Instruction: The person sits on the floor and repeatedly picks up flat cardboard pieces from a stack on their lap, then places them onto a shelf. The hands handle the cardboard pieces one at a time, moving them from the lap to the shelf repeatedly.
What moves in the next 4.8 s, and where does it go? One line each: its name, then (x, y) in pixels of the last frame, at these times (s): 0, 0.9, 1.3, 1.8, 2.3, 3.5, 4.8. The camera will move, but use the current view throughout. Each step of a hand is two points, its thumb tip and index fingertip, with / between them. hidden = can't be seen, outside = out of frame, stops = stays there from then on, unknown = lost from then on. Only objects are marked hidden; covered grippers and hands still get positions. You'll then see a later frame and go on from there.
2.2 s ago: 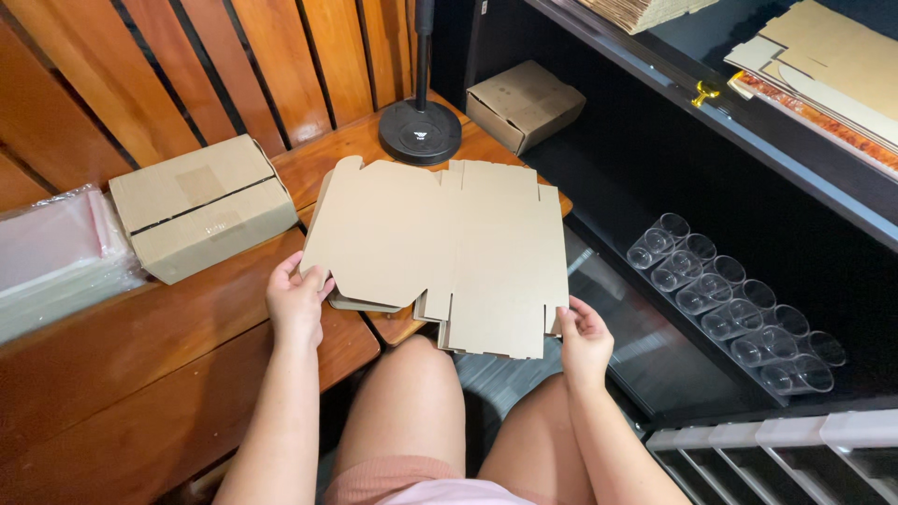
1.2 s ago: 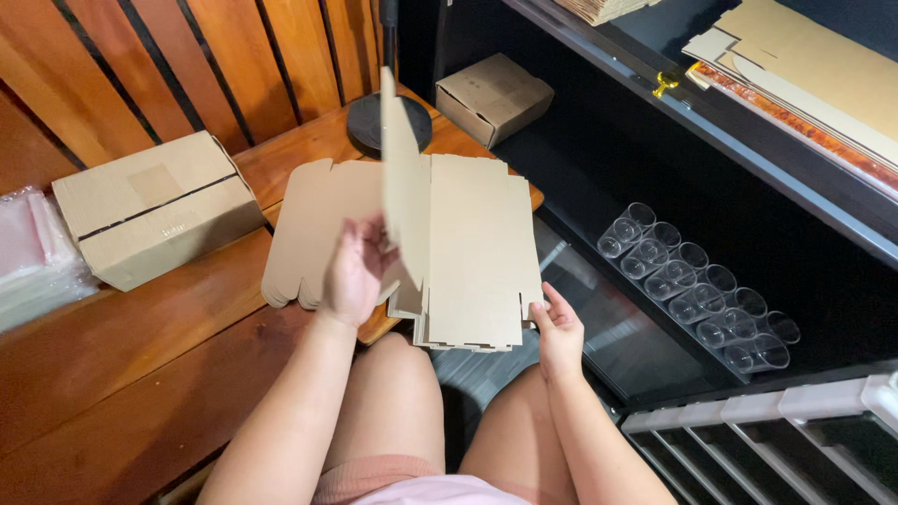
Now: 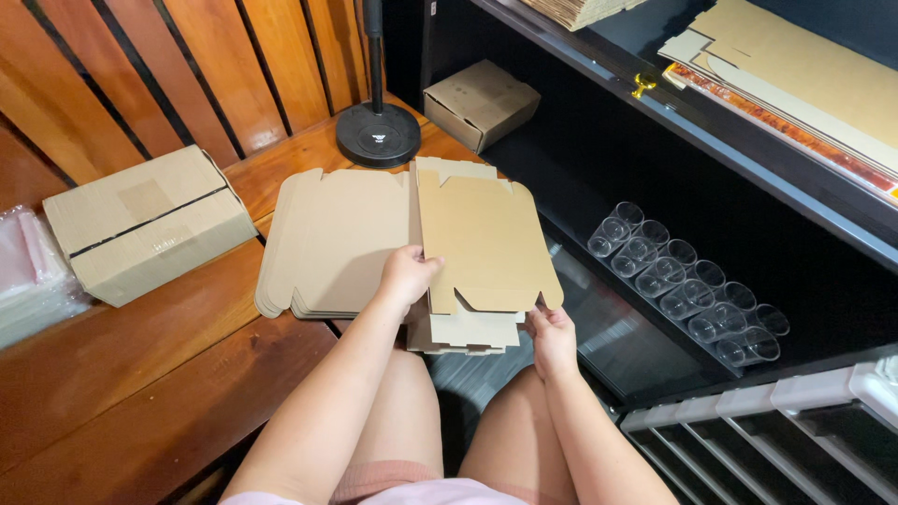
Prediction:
flat die-cut cardboard box blank: (477, 250) (486, 221) (442, 197) (425, 193) (440, 207) (800, 96) (863, 82)
left hand: (446, 262)/(431, 254) (455, 250)/(437, 227) (455, 243)/(429, 222) (445, 240)/(419, 221) (354, 238)/(337, 217) (618, 78)/(624, 68) (715, 44)/(694, 35)
right hand: (526, 306)/(528, 297) (561, 286)/(561, 271) (520, 290)/(525, 277) (502, 280)/(516, 275) (535, 286)/(557, 268) outside outside

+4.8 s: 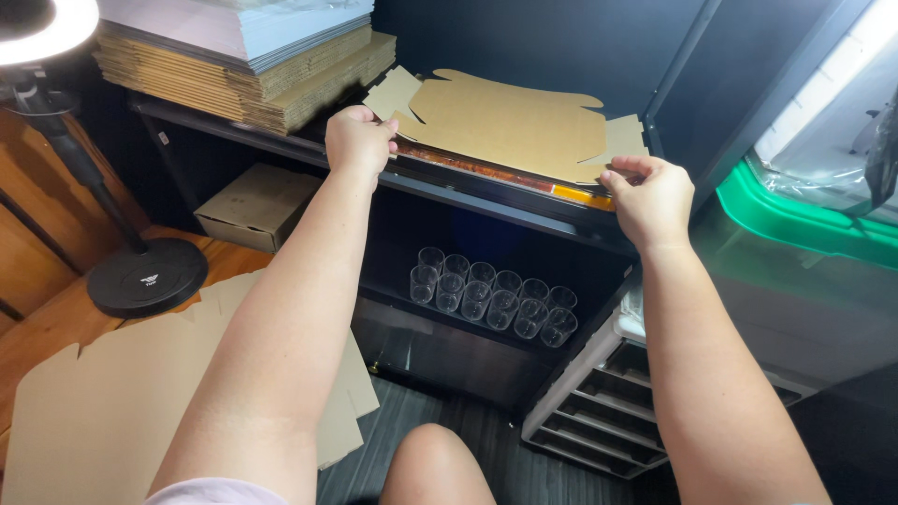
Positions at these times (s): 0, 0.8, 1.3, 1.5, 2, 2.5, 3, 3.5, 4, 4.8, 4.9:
flat die-cut cardboard box blank: (508, 123) (506, 132) (503, 134) (390, 150) stops
flat die-cut cardboard box blank: (140, 393) (140, 393) (140, 393) (140, 393) (140, 393) (140, 393) outside outside outside outside outside
left hand: (390, 126)/(377, 120) (399, 135)/(388, 143) (392, 129)/(333, 123) (363, 141)/(324, 135) (208, 377)/(190, 366) (78, 487)/(53, 484) (88, 490)/(58, 484) (95, 486)/(60, 481) (99, 486)/(42, 483) (94, 489)/(54, 476) (95, 489)/(62, 474)
right hand: (608, 177)/(617, 162) (616, 183)/(623, 176) (612, 174)/(638, 170) (579, 181)/(598, 177) (406, 319)/(400, 304) (370, 365)/(376, 367) (360, 375)/(372, 382) (356, 379)/(369, 387) (358, 377)/(368, 385) (384, 362)/(391, 358) (388, 360)/(394, 355)

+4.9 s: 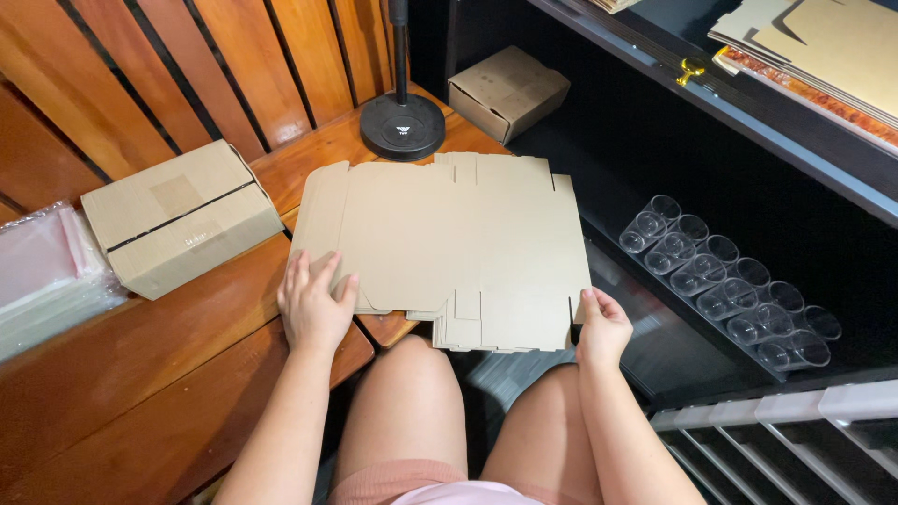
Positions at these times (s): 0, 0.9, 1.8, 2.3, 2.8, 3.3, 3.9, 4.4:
flat die-cut cardboard box blank: (463, 248) (467, 246) (455, 235) (414, 226) (409, 236) (409, 234) (453, 256) (468, 200)
left hand: (353, 279)/(336, 257) (357, 280)/(356, 264) (357, 279)/(352, 262) (339, 268)/(343, 246) (374, 291)/(369, 269) (369, 280)/(361, 259) (396, 223)/(389, 220) (399, 194)/(383, 192)
right hand: (586, 289)/(592, 288) (594, 291)/(597, 289) (584, 230)/(548, 212) (482, 255)/(492, 243) (470, 267)/(476, 255) (476, 273)/(482, 251) (526, 283)/(522, 258) (629, 274)/(547, 264)

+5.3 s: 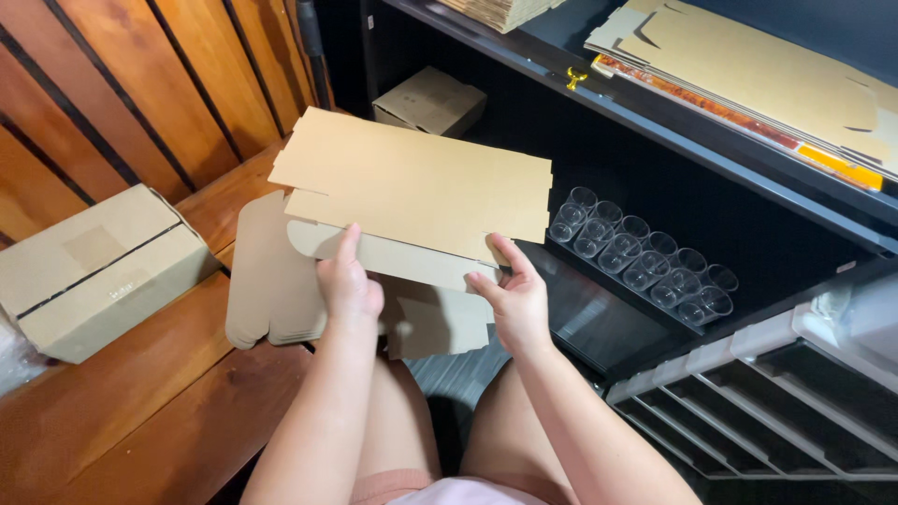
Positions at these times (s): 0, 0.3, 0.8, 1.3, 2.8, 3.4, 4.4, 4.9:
flat die-cut cardboard box blank: (414, 196) (435, 194) (565, 119) (739, 56) (754, 71) (750, 70) (718, 65) (718, 65)
left hand: (355, 217)/(342, 221) (332, 231)/(292, 209) (447, 201)/(428, 145) (639, 69)/(626, 19) (662, 62)/(665, 27) (658, 69)/(658, 54) (602, 72)/(609, 52) (354, 262)/(354, 249)
right hand: (470, 278)/(496, 237) (512, 277)/(538, 228) (697, 224)/(740, 162) (878, 151)/outside (868, 131)/outside (858, 137)/(897, 109) (827, 125)/(842, 109) (556, 254)/(554, 248)

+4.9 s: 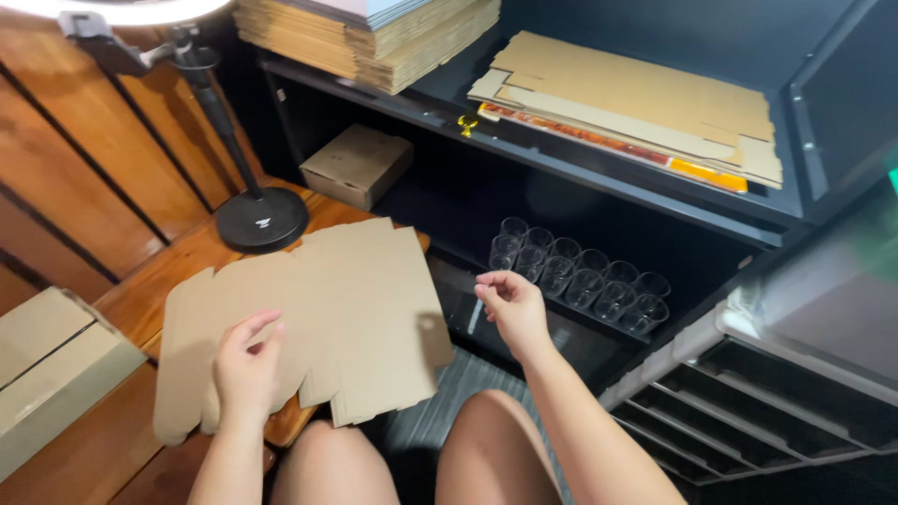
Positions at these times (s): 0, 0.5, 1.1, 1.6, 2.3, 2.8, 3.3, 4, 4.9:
left hand: (278, 328)/(277, 315) (193, 405)/(182, 396) (208, 405)/(168, 398) (210, 403)/(164, 401) (197, 405)/(166, 416) (190, 400)/(175, 415) (182, 405)/(167, 414) (185, 414)/(170, 401) (186, 416)/(171, 402)
right hand: (480, 287)/(478, 282) (449, 324)/(450, 326) (431, 336)/(445, 343) (432, 336)/(445, 340) (437, 336)/(448, 332) (438, 335)/(449, 330) (439, 334)/(450, 331) (435, 335)/(448, 322) (437, 335)/(448, 322)

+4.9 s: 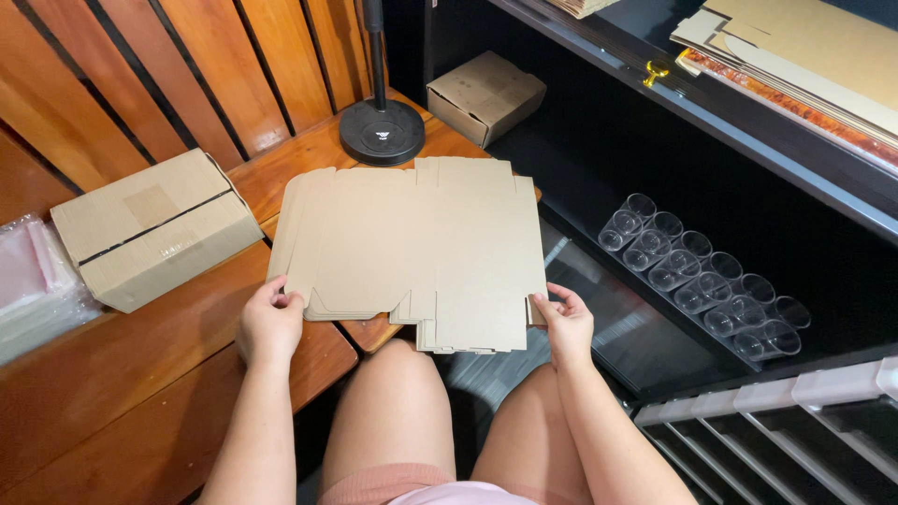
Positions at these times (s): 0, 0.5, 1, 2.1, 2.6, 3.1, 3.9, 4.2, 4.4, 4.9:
flat die-cut cardboard box blank: (421, 251) (423, 251) (423, 245) (497, 242) (501, 247) (505, 247) (451, 189) (454, 196) (457, 202) (477, 212)
left hand: (299, 299)/(287, 283) (298, 298)/(286, 284) (305, 264)/(282, 253) (460, 266)/(445, 255) (463, 259)/(445, 253) (467, 269)/(462, 242) (480, 244)/(449, 216) (440, 227)/(415, 204) (415, 225)/(387, 200) (388, 237)/(364, 202)
right hand: (535, 294)/(548, 284) (532, 296)/(548, 285) (535, 296)/(552, 282) (542, 295)/(553, 281) (541, 297)/(553, 292) (547, 295)/(561, 282) (521, 284)/(535, 274) (530, 286)/(546, 274) (541, 287)/(558, 275) (575, 296)/(597, 272)

